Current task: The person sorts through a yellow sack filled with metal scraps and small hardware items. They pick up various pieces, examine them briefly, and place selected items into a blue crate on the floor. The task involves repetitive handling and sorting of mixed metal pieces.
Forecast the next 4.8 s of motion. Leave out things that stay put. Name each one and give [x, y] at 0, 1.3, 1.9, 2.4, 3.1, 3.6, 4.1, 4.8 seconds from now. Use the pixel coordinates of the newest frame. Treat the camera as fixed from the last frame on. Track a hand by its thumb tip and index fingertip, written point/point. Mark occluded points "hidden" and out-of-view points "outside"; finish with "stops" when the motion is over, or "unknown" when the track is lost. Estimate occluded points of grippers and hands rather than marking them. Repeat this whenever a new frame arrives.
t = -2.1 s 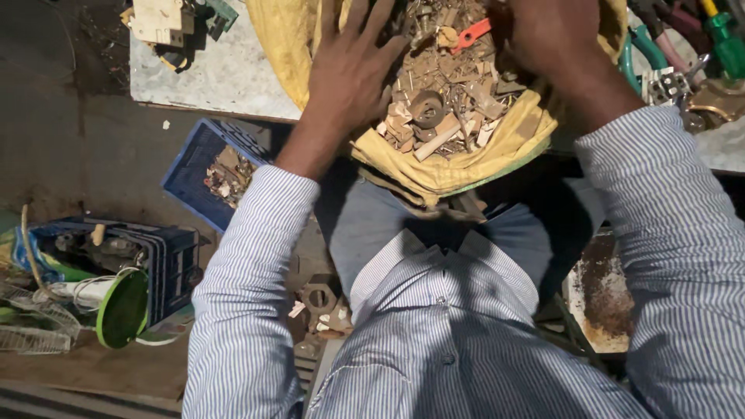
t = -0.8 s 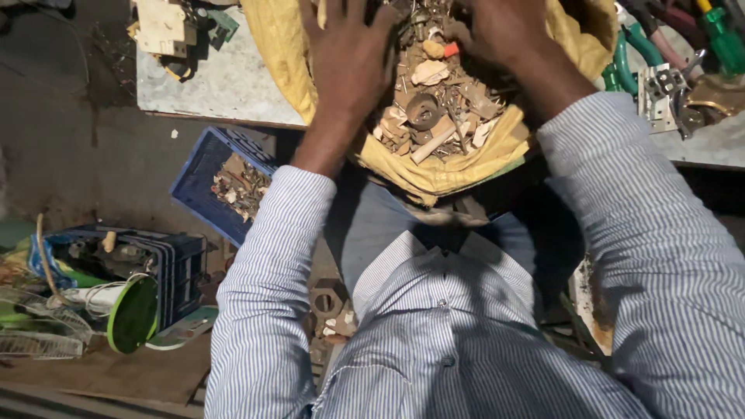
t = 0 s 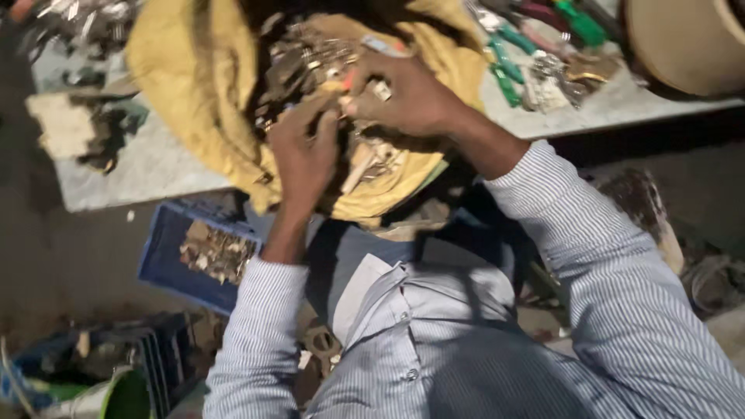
yellow sack: [309, 87] [309, 87] [309, 87] [309, 87] [309, 87] [309, 87] [304, 105] [311, 107]
small metal fitting: [380, 90] [504, 126] [497, 116] [479, 155] [564, 83] hidden hidden hidden
left hand: [330, 114]/[327, 97] [85, 25]/[90, 30] outside [411, 155]/[406, 117] [358, 196]/[349, 177] [305, 207]/[294, 195] [270, 144]/[232, 98] [282, 130]/[236, 94]
right hand: [357, 109]/[359, 94] [475, 117]/[487, 106] [474, 113]/[495, 95] [461, 150]/[470, 127] [546, 86]/[569, 69] [579, 97]/[599, 78] [421, 88]/[416, 74] [362, 60]/[360, 50]

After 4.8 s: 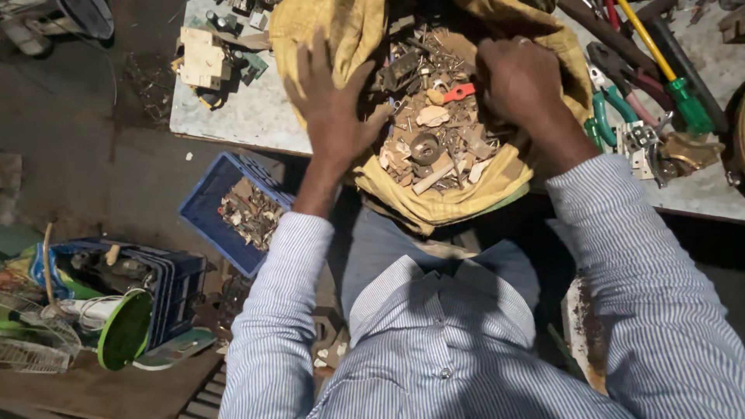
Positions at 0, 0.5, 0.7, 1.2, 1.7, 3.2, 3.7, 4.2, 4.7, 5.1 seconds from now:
dark gray metal block: [400, 70] [400, 70] [400, 70] [410, 124] [294, 188] hidden hidden hidden hidden hidden
small silver metal piece: hidden hidden hidden hidden hidden hidden hidden [406, 185] [378, 230] [330, 201]
left hand: [392, 111]/[367, 65] [398, 132]/[392, 128] [406, 139]/[392, 130] [401, 148]/[400, 141] [281, 206]/[276, 198] [387, 162]/[387, 145] [407, 121]/[413, 103] [388, 184]/[408, 176] [379, 204]/[386, 210] [321, 163]/[328, 164]
right hand: [485, 74]/[488, 64] [464, 93]/[438, 87] [492, 111]/[462, 105] [487, 103]/[486, 82] [493, 98]/[493, 86] [471, 94]/[469, 77] [536, 83]/[532, 78] [516, 114]/[501, 105] [493, 125]/[495, 112] [483, 96]/[484, 79]

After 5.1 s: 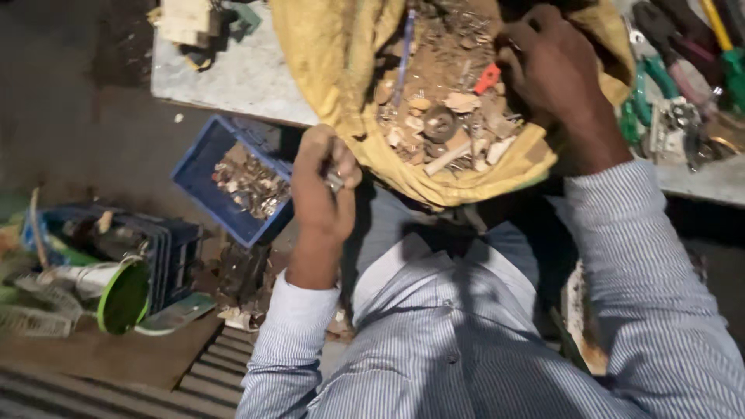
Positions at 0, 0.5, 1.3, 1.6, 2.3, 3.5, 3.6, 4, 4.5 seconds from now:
yellow sack: [448, 81] [448, 81] [448, 81] [448, 81] [448, 81] [469, 79] [465, 86] [469, 109] [472, 106]
purple flat wrench: [404, 56] [404, 56] [404, 56] [404, 56] [404, 56] [404, 56] [404, 56] [404, 56] [425, 56]
round metal wheel: [439, 123] [439, 123] [439, 123] [439, 123] [449, 123] [481, 18] stops
small silver metal piece: [334, 180] [257, 52] hidden hidden hidden hidden hidden hidden hidden
left hand: [324, 138]/[332, 139] [277, 47]/[277, 24] outside unknown
right hand: [506, 61]/[509, 40] [490, 71]/[506, 42] [489, 67]/[503, 28] [499, 58]/[506, 26] [530, 81]/[533, 42] [549, 70]/[543, 28] [539, 59]/[543, 18] [518, 50]/[524, 14] [513, 132]/[502, 30]

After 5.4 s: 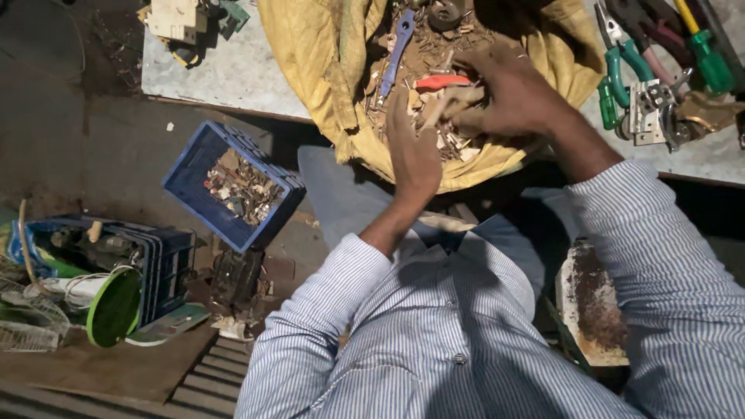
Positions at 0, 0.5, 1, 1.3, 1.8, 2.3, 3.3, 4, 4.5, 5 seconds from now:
orange plastic strip: [442, 81] [423, 78] [421, 81] [418, 89] [409, 92] [408, 84] [406, 32] [384, 6] [254, 135] [234, 201]
gray metal strip with holes: hidden hidden hidden hidden hidden hidden [451, 46] [433, 19] [245, 134] hidden
handful of mixed scraps and wood chips: [442, 111] [435, 98] [439, 100] [438, 109] [430, 103] [433, 96] [451, 29] outside [240, 120] [218, 201]
left hand: [433, 121]/[406, 87] [432, 98]/[397, 63] [436, 98]/[397, 67] [421, 102]/[387, 67] [405, 94]/[394, 72] [396, 92]/[410, 81] [412, 8]/outside outside [184, 138]/[204, 117] [189, 235]/[206, 218]
right hand: [463, 120]/[462, 51] [447, 64]/[453, 51] [446, 70]/[454, 52] [448, 73]/[454, 51] [438, 77]/[446, 57] [445, 75]/[435, 55] [470, 16]/outside outside [222, 118]/[216, 102] [207, 138]/[210, 141]

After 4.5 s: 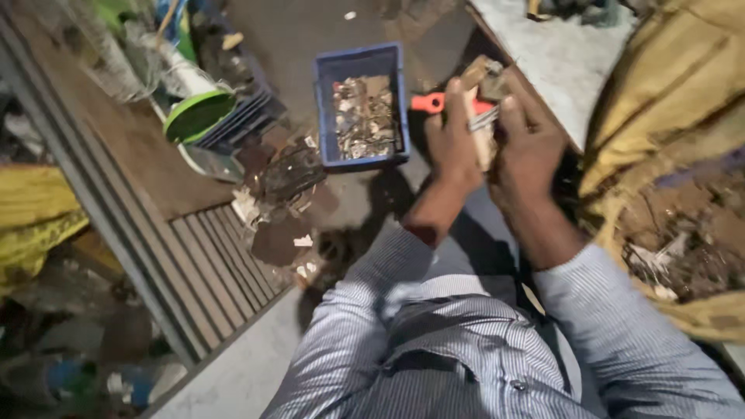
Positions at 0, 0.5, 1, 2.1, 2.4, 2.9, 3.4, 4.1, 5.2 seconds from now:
yellow sack: [675, 186] [675, 186] [675, 186] [632, 213] [633, 224] [638, 232] [637, 229] [663, 208] [663, 208]
orange plastic strip: [436, 104] [343, 123] stops
handful of mixed scraps and wood chips: [483, 102] [354, 124] hidden hidden hidden hidden hidden hidden hidden
left hand: [454, 85]/[476, 80] [311, 129]/[329, 126] [353, 256]/[342, 251] [543, 261]/[537, 258] [550, 267]/[547, 253] [554, 285]/[550, 269] [559, 290]/[546, 273] [529, 284]/[524, 280] [669, 241]/[708, 216]
right hand: [506, 102]/[507, 82] [428, 84]/[416, 83] [523, 243]/[493, 221] [669, 297]/[710, 273] [686, 280]/[704, 253] [720, 303]/[733, 278] [654, 328]/[710, 288] [601, 245]/[605, 229] [666, 309]/[722, 266]

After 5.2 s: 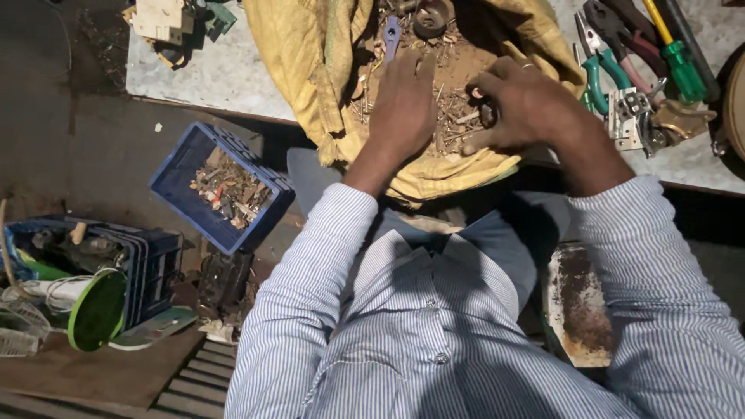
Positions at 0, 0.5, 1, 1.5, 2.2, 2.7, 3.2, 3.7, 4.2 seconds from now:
handful of screws and metal bits: [460, 116] [460, 117] [456, 115] [455, 108] [450, 103] [443, 75] [332, 90] [195, 195] hidden
left hand: [425, 95]/[427, 54] [438, 141]/[425, 77] [441, 139]/[430, 88] [438, 117]/[438, 75] [423, 111]/[441, 73] [416, 63]/[433, 42] [303, 82]/[318, 64] [192, 190]/[193, 187] [303, 280]/[305, 281]
right hand: [470, 143]/[477, 77] [480, 150]/[483, 79] [468, 151]/[474, 81] [457, 142]/[461, 77] [448, 136]/[459, 79] [435, 104]/[444, 48] [319, 126]/[297, 64] [189, 209]/[163, 181] [303, 223]/[281, 202]

